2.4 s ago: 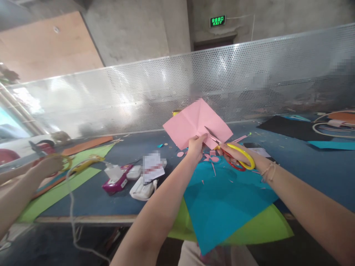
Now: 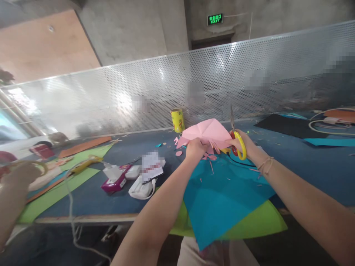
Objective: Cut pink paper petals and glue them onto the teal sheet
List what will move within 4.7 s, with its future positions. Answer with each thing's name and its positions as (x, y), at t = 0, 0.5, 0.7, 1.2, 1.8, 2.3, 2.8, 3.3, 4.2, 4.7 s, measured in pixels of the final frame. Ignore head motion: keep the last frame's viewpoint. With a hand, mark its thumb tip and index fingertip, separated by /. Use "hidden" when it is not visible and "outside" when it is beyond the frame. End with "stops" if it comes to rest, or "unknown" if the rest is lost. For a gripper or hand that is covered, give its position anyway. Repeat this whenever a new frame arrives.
pink paper sheet: (205, 134) (211, 139) (213, 141) (211, 147) (209, 148) stops
scissors with yellow and red handles: (236, 137) (234, 139) (234, 140) (240, 145) (234, 152) (229, 156) (226, 157) stops
left hand: (208, 146)/(203, 147) (211, 145)/(213, 143) (211, 144)/(210, 147) (210, 147)/(207, 149) (207, 150)/(207, 152) (208, 148)/(208, 153) (209, 149)/(208, 155) (213, 153)/(211, 150) unknown
right hand: (226, 142)/(229, 137) (222, 143)/(227, 141) (222, 145)/(226, 143) (231, 151)/(234, 143) (239, 154)/(232, 152) (233, 156)/(230, 152) (222, 157)/(223, 151) (225, 158)/(224, 156) (226, 157)/(226, 157) (225, 159)/(222, 157)

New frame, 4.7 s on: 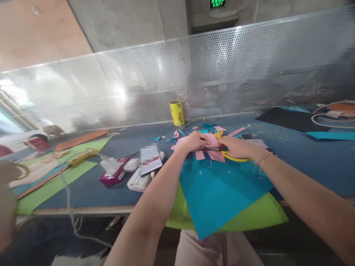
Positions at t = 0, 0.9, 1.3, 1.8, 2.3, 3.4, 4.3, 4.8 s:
pink paper sheet: (207, 140) (209, 141) (208, 141) (209, 141) (208, 147) hidden (292, 130) (292, 130)
scissors with yellow and red handles: (225, 151) (225, 150) (224, 151) (224, 150) (223, 150) hidden (273, 144) (282, 144)
thin pink paper strip: hidden hidden hidden hidden hidden (191, 127) (199, 131) (201, 135)
left hand: (211, 144)/(207, 146) (212, 141)/(207, 145) (212, 141)/(210, 143) (211, 140)/(208, 143) (210, 138)/(207, 140) (195, 125)/(195, 130) (201, 133)/(202, 130) (205, 137)/(200, 132)

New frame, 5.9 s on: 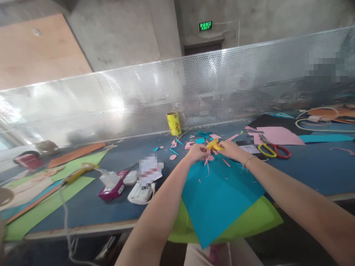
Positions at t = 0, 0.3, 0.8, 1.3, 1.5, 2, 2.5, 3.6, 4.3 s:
thin pink paper strip: (204, 151) (204, 151) (204, 150) (204, 150) (204, 151) (215, 147) (216, 144) stops
left hand: (212, 155)/(210, 153) (209, 158)/(210, 155) (207, 155)/(208, 154) (206, 155)/(207, 154) (206, 154)/(207, 154) (216, 150)/(216, 149) (219, 148)/(215, 146) stops
right hand: (216, 151)/(221, 151) (220, 149)/(221, 149) (221, 150)/(224, 149) (226, 162)/(229, 164) (226, 160)/(225, 161) (220, 157)/(219, 157) (217, 147)/(216, 148) stops

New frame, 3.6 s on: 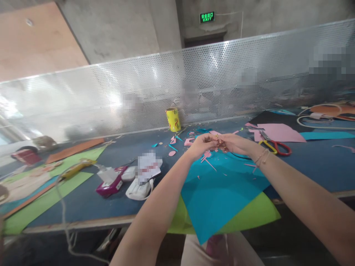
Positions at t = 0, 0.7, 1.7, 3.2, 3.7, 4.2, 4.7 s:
left hand: (220, 144)/(217, 142) (221, 144)/(217, 142) (219, 144)/(217, 141) (212, 143)/(213, 140) (219, 141)/(215, 141) (222, 143)/(216, 142) (216, 139)/(214, 139)

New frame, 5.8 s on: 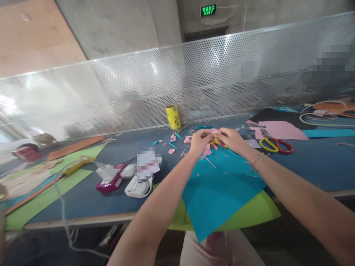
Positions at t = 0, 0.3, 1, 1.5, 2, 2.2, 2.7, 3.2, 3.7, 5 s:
yellow hot glue gun: (217, 141) (217, 141) (217, 141) (217, 141) (217, 141) (217, 141) (216, 139) (229, 125) (219, 136) (218, 135)
thin pink paper strip: (216, 132) (216, 132) (214, 135) (213, 134) (213, 135) (212, 134) (208, 136) (196, 133) (196, 137) (201, 135)
left hand: (213, 135)/(213, 134) (214, 137)/(215, 132) (216, 139)/(213, 136) (214, 137)/(211, 137) (214, 140)/(213, 139) (213, 139)/(212, 138) (211, 139)/(209, 138) (197, 135)/(197, 135) (196, 139)/(197, 137) (199, 137)/(200, 134)
right hand: (216, 136)/(221, 139) (217, 135)/(219, 139) (216, 144)/(214, 142) (218, 141)/(215, 138) (216, 138)/(210, 134) (218, 136)/(212, 132) (218, 145)/(220, 140) (222, 130)/(224, 134) (217, 142)/(217, 143) (216, 143)/(219, 145)

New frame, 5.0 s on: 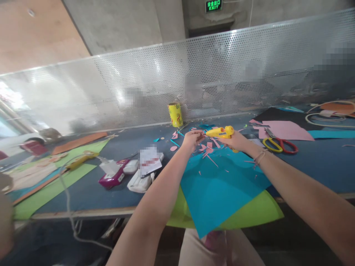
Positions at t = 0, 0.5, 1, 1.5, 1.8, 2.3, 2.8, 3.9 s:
yellow hot glue gun: (222, 133) (223, 133) (226, 129) (227, 129) (226, 128) (226, 128) (233, 124) (223, 148)
thin pink paper strip: (203, 133) (203, 132) (205, 125) (205, 124) (205, 124) (204, 124) (199, 125) (215, 135)
left hand: (202, 135)/(203, 132) (202, 135)/(201, 131) (203, 131)/(200, 126) (206, 130)/(202, 124) (206, 130)/(202, 124) (205, 129)/(200, 123) (200, 126)/(194, 123) (215, 140)/(212, 125)
right hand: (219, 141)/(222, 143) (219, 140)/(218, 139) (220, 136)/(224, 137) (220, 136)/(226, 141) (220, 135)/(225, 141) (221, 135)/(222, 140) (230, 127)/(227, 136) (216, 137)/(216, 135)

